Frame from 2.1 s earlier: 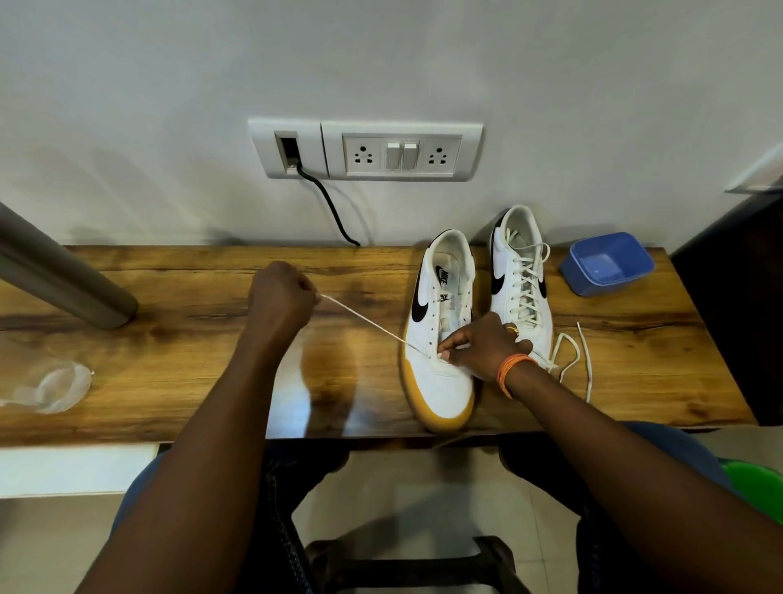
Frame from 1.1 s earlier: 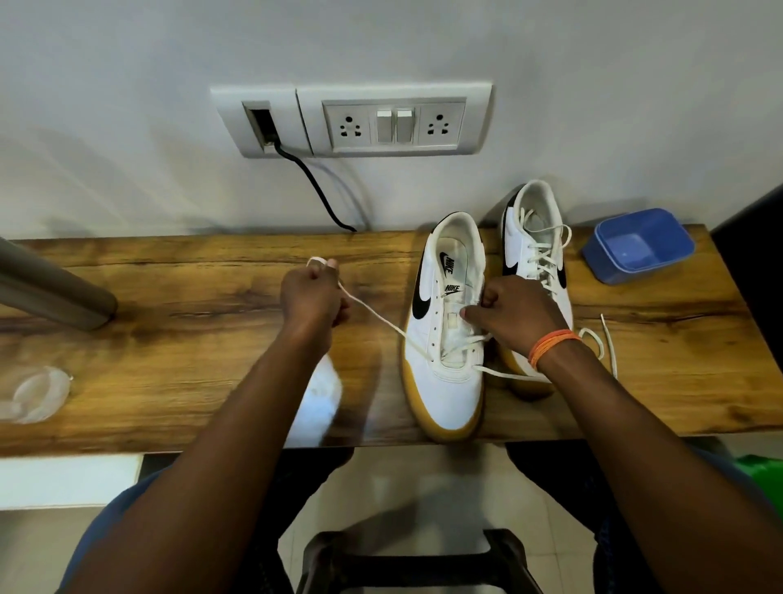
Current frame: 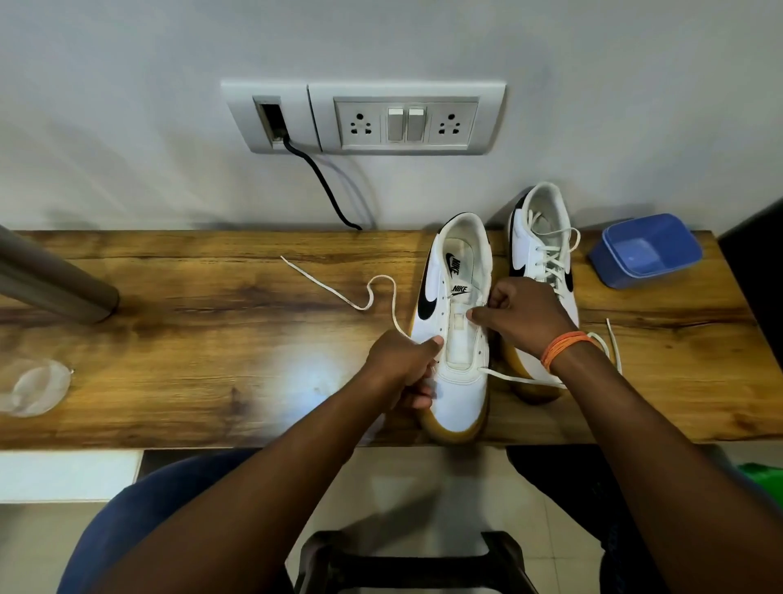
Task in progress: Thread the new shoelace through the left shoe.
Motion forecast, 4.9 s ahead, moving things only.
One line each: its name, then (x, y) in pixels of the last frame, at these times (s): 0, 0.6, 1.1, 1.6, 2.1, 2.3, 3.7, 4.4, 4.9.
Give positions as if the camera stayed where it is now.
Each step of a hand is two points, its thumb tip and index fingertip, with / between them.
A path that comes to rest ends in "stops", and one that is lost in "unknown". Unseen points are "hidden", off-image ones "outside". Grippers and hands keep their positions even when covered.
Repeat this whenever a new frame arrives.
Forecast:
white shoelace: (398, 321) (424, 347) (402, 326) (451, 372) (528, 434) (611, 530) hidden (455, 334) (453, 340)
left hand: (439, 337)/(430, 365) (362, 277)/(375, 284) (358, 272)/(367, 279) (361, 273)/(371, 287) (537, 112)/(565, 157) unknown
right hand: (467, 311)/(491, 316) (475, 312)/(494, 316) (500, 363)/(506, 374) (521, 371)/(526, 384) (739, 253)/(707, 275) outside unknown

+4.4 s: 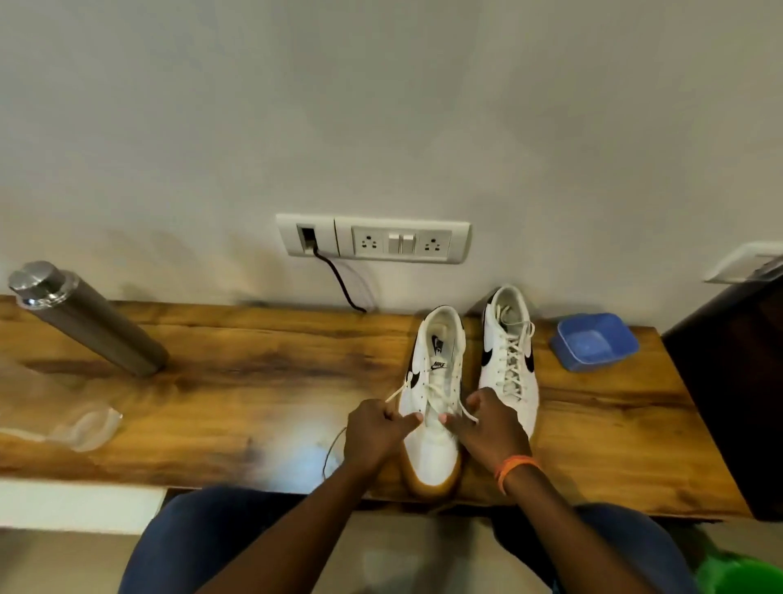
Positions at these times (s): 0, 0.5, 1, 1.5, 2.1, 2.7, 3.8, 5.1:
white shoelace: (431, 402) (431, 407) (429, 409) (425, 404) (426, 412) (419, 350) (687, 325) (373, 435)
left hand: (422, 415)/(396, 433) (412, 415)/(413, 424) (395, 412)/(401, 423) (378, 400)/(384, 411) (393, 412)/(392, 426) outside/(501, 35) unknown
right hand: (438, 412)/(463, 410) (434, 415)/(457, 416) (436, 415)/(457, 413) (416, 434)/(440, 422) (468, 414)/(463, 429) (637, 19)/(579, 28) unknown

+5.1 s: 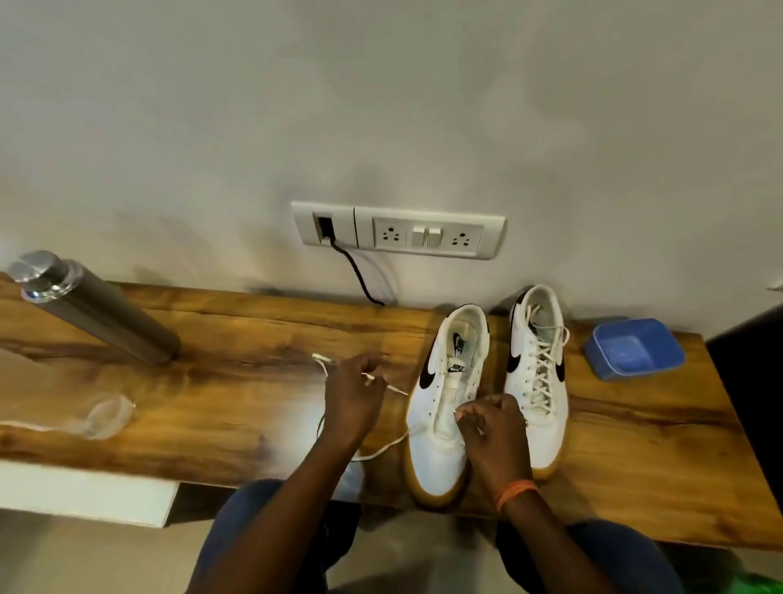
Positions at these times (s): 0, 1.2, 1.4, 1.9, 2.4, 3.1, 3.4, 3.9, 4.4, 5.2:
white shoelace: (389, 446) (330, 398) (330, 401) (331, 400) (399, 443) (358, 373) (396, 443) (369, 367) (406, 371) (399, 367)
white Nike sneaker with empty eyelets: (445, 402) (442, 385) (441, 389) stops
left hand: (384, 377)/(387, 363) (432, 412)/(430, 409) (433, 413)/(430, 409) (436, 406)/(435, 410) (384, 364)/(385, 370) (433, 406)/(422, 417) (417, 383)/(413, 393) (436, 397)/(416, 417) (391, 349)/(393, 362) (396, 353)/(394, 366)
right hand: (459, 417)/(458, 416) (455, 410)/(452, 412) (453, 414)/(449, 415) (446, 418)/(445, 412) (444, 415)/(446, 417) (440, 413)/(445, 416) (441, 412)/(442, 404) (442, 413)/(444, 413) (441, 416)/(448, 419) (482, 394)/(453, 386)

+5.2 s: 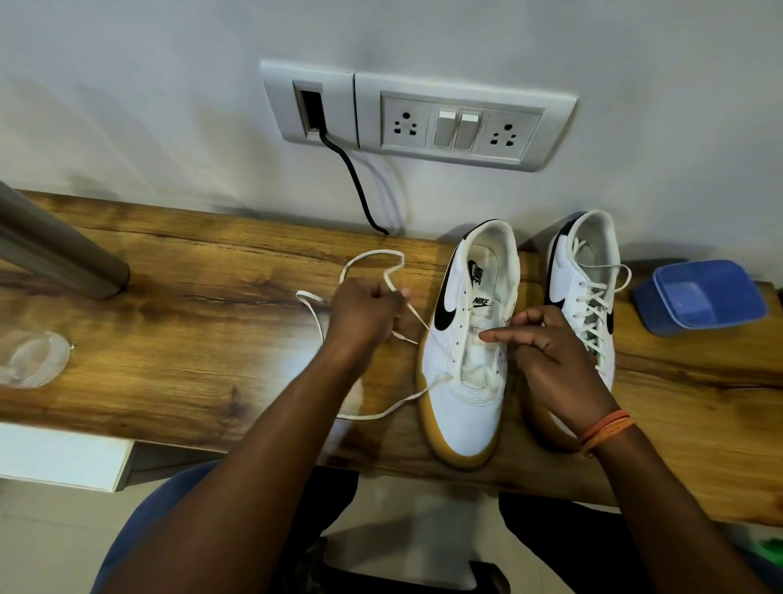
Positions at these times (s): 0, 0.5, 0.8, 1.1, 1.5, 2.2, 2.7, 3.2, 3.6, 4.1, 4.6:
white shoelace: (410, 309) (366, 296) (379, 284) (377, 282) (376, 281) (362, 316) stops
white Nike sneaker with empty eyelets: (470, 342) (470, 342) (470, 342) (468, 343) (469, 346) (471, 343) (470, 343) (471, 344) (474, 346) (479, 348) (481, 354)
left hand: (406, 291)/(402, 307) (455, 339)/(424, 364) (448, 333)/(428, 345) (422, 302)/(415, 320) (433, 315)/(415, 345) (449, 355)/(441, 362) (444, 354)/(439, 362) (444, 363)/(439, 365) (449, 362)/(436, 374) (448, 369)/(455, 366) (465, 378)/(451, 387)
right hand: (519, 345)/(481, 334) (501, 349)/(479, 335) (501, 353)/(478, 337) (495, 365)/(478, 348) (471, 376)/(476, 367) (464, 358)/(462, 367) (459, 363)/(460, 370) (472, 369)/(466, 366) (466, 366)/(461, 370) (466, 370)/(466, 367) (490, 356)/(475, 350)

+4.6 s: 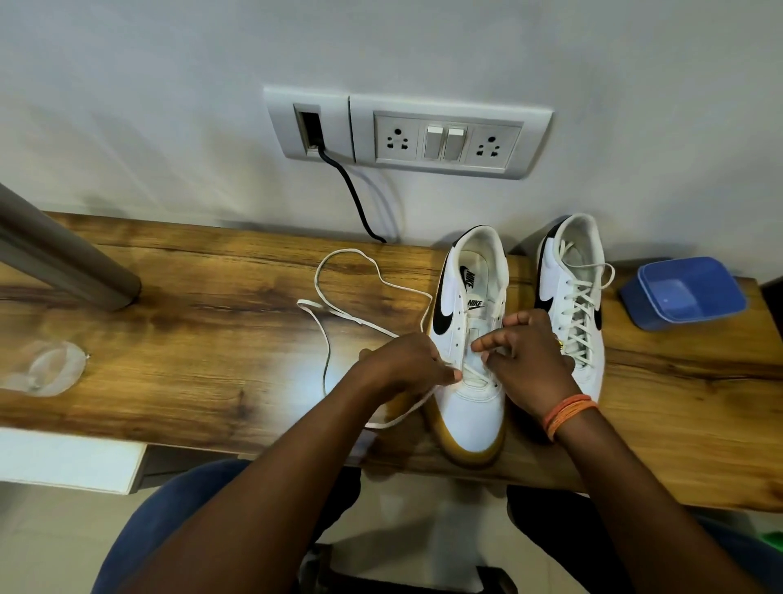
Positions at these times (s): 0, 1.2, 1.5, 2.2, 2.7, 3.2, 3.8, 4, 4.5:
white shoelace: (361, 321) (517, 316) (520, 316) (494, 298) (496, 273) (490, 260) (453, 312) (480, 310) (498, 301)
white Nike sneaker with empty eyelets: (469, 342) (484, 325) stops
left hand: (460, 374)/(447, 382) (499, 347)/(503, 339) (485, 342)/(486, 343) (452, 283)/(453, 319) (445, 260)/(471, 283) (407, 217)/(419, 234) (372, 273)/(360, 290) (465, 277)/(460, 270) (491, 305)/(489, 313)
right hand: (484, 353)/(470, 347) (535, 281)/(522, 284) (579, 267)/(568, 266) (587, 268)/(581, 269) (608, 264)/(597, 268) (628, 259)/(619, 263) (613, 258)/(600, 262) (548, 264)/(538, 268) (516, 274)/(500, 275)

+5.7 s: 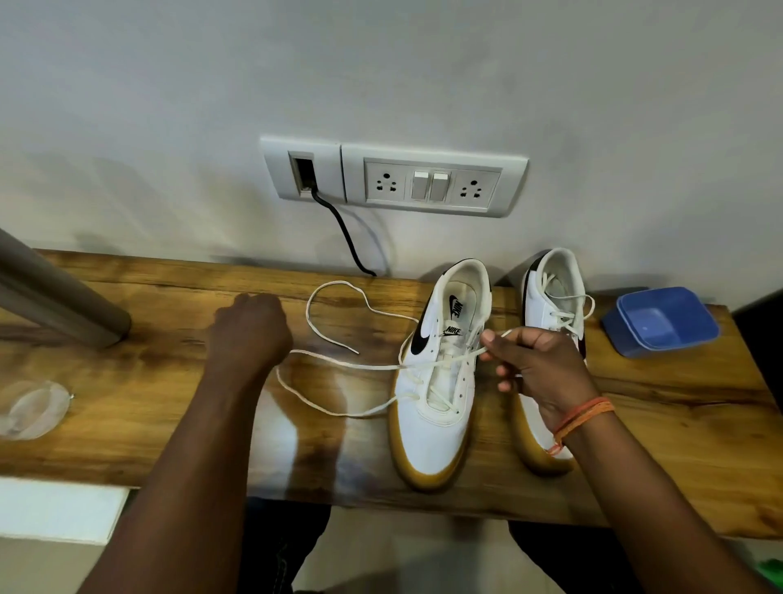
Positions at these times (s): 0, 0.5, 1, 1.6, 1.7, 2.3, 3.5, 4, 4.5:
white shoelace: (367, 366) (333, 345) (336, 344) (337, 345) (338, 345) (343, 347) (344, 351) stops
white Nike sneaker with empty eyelets: (439, 372) (439, 372) (439, 372) (439, 372) (439, 372) (469, 373) (474, 375) stops
left hand: (268, 339)/(271, 322) (452, 357)/(453, 348) (459, 366)/(461, 357) (436, 362)/(435, 365) (441, 362)/(438, 366) (442, 386)/(454, 391) (441, 386)/(453, 392) (442, 381)/(454, 391) (447, 393)/(458, 402)
right hand: (481, 335)/(485, 348) (460, 346)/(460, 351) (461, 357)/(463, 359) (479, 391)/(475, 384) (480, 395)/(474, 389) (483, 399)/(476, 394) (470, 379)/(470, 394) (470, 379)/(470, 395) (463, 399)/(474, 399)

